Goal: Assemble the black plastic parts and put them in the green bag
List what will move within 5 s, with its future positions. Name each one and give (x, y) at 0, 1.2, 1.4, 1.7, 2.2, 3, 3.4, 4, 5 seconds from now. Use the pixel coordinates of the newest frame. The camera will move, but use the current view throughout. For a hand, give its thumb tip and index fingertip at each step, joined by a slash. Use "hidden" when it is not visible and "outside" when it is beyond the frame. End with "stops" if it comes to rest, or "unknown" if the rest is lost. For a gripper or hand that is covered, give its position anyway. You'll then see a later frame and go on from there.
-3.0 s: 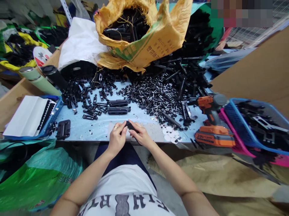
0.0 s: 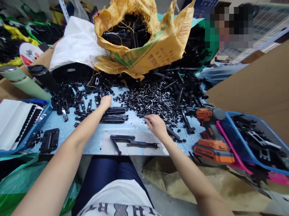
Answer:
black plastic channel piece: (123, 137) (122, 137) (122, 138) (122, 136) (128, 160) (125, 160) (139, 188) (117, 119) (116, 121)
long black plastic arm: (143, 145) (140, 144) (140, 145) (141, 142) (144, 166) (138, 164) (148, 194) (123, 120) (121, 122)
left hand: (109, 100)/(111, 100) (110, 139)/(116, 134) (110, 139)/(115, 134) (114, 142)/(116, 135) (128, 151)/(121, 153) (123, 159)/(113, 160) (130, 197)/(139, 168) (123, 123)/(124, 114) (95, 104)/(96, 103)
right hand: (146, 120)/(145, 118) (134, 141)/(131, 138) (136, 145)/(132, 138) (136, 148)/(134, 137) (148, 174)/(154, 161) (142, 175)/(147, 163) (128, 153)/(123, 148) (118, 87)/(121, 84) (143, 143)/(141, 135)

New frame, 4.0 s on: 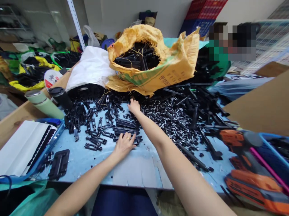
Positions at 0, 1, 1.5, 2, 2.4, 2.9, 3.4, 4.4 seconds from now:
black plastic channel piece: hidden (152, 163) (145, 156) (148, 161) (157, 173) (147, 177) (142, 166) (138, 172)
short black plastic link: hidden hidden (125, 162) (133, 170) (145, 171) (133, 168) hidden hidden
long black plastic arm: hidden hidden hidden hidden hidden hidden (206, 134) (151, 179)
left hand: (135, 145)/(136, 135) (106, 124)/(107, 123) (125, 170)/(124, 162) (133, 172)/(134, 162) (146, 173)/(148, 160) (133, 168)/(130, 155) (136, 167)/(139, 159) (148, 185)/(145, 165)
right hand: (128, 105)/(130, 101) (161, 172)/(157, 161) (144, 157)/(144, 147) (144, 162)/(140, 150) (150, 173)/(144, 155) (152, 157)/(148, 146) (205, 141)/(207, 138) (153, 183)/(155, 177)

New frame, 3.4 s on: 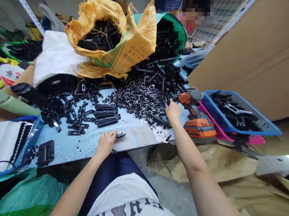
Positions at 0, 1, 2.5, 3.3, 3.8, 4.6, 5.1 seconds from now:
black plastic channel piece: (119, 135) (116, 140) (119, 135) (118, 137) (118, 137) (120, 139) (110, 139)
short black plastic link: hidden hidden (116, 145) (114, 147) (115, 148) (111, 147) (109, 146)
long black plastic arm: (168, 101) (127, 143) (136, 136) (136, 136) (133, 137) (135, 137) (135, 141)
left hand: (115, 138)/(118, 132) (126, 147)/(122, 134) (107, 133)/(106, 132) (108, 137)/(111, 136) (114, 138)/(113, 132) (131, 144)/(127, 137) (114, 147)/(110, 150)
right hand: (167, 106)/(169, 104) (128, 144)/(131, 141) (149, 113)/(147, 111) (128, 131)/(129, 131) (131, 142)/(128, 132) (133, 144)/(129, 137) (112, 144)/(108, 136)

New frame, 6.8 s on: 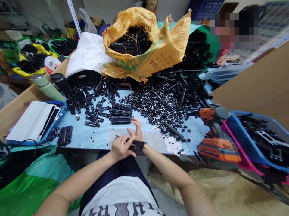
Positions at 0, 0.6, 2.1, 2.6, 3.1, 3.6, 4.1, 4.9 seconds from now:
black plastic channel piece: (135, 146) (121, 125) hidden hidden (119, 125) stops
long black plastic arm: (140, 147) (125, 124) hidden hidden (123, 127) stops
black plastic channel piece: hidden hidden hidden (126, 142) (135, 138) (132, 137) (134, 142) (127, 142)
long black plastic arm: hidden hidden hidden hidden hidden hidden (184, 95) (137, 146)
left hand: (135, 159)/(135, 138) (117, 114)/(115, 107) (118, 144)/(117, 134) (119, 141)/(119, 134) (126, 137)/(128, 129) (126, 135)/(127, 128) (128, 140)/(136, 137) (137, 152)/(135, 139)
right hand: (131, 129)/(131, 123) (124, 91)/(124, 89) unknown

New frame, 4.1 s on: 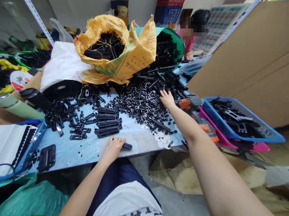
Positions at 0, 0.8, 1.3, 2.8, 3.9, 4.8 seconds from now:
black plastic channel piece: (125, 145) (117, 148) (116, 146) (124, 143) (120, 144) (129, 145)
long black plastic arm: (163, 90) (128, 149) (127, 147) (140, 146) (139, 145) (137, 149)
left hand: (119, 145)/(126, 140) (129, 155)/(125, 142) (128, 150)/(126, 140) (111, 145)/(114, 142) (119, 152)/(117, 154) (127, 152)/(122, 146)
right hand: (162, 98)/(161, 99) (131, 151)/(133, 147) (131, 148)/(132, 144) (135, 133)/(135, 133) (114, 149)/(108, 142) (138, 151)/(147, 148)

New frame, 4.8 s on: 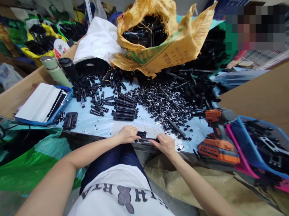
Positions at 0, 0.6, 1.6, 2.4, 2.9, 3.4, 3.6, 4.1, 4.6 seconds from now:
orange cordless drill: (219, 134) (219, 134) (212, 131) (138, 85) (131, 86) (132, 89) (129, 89) (128, 97) (126, 104)
black plastic channel piece: (125, 110) (125, 110) (125, 116) hidden hidden hidden hidden hidden hidden
long black plastic arm: (130, 112) (130, 112) (130, 118) hidden hidden hidden hidden hidden hidden
black plastic channel piece: (139, 134) (145, 168) (120, 129) stops
long black plastic arm: (148, 140) (156, 173) (123, 131) stops
left hand: (140, 139)/(136, 132) (133, 165)/(146, 156) (135, 110)/(132, 104) (141, 116)/(136, 106) (141, 115)/(135, 106) (141, 116)/(135, 106) (140, 116)/(135, 107) (135, 127)/(130, 115) (135, 127)/(130, 115)
right hand: (150, 141)/(158, 142) (141, 142)/(132, 135) (199, 119)/(204, 119) (129, 91)/(132, 89) (124, 94)/(127, 92) (124, 97)/(126, 96) (125, 98)/(126, 96) (122, 105)/(122, 102) (121, 113)/(122, 110)

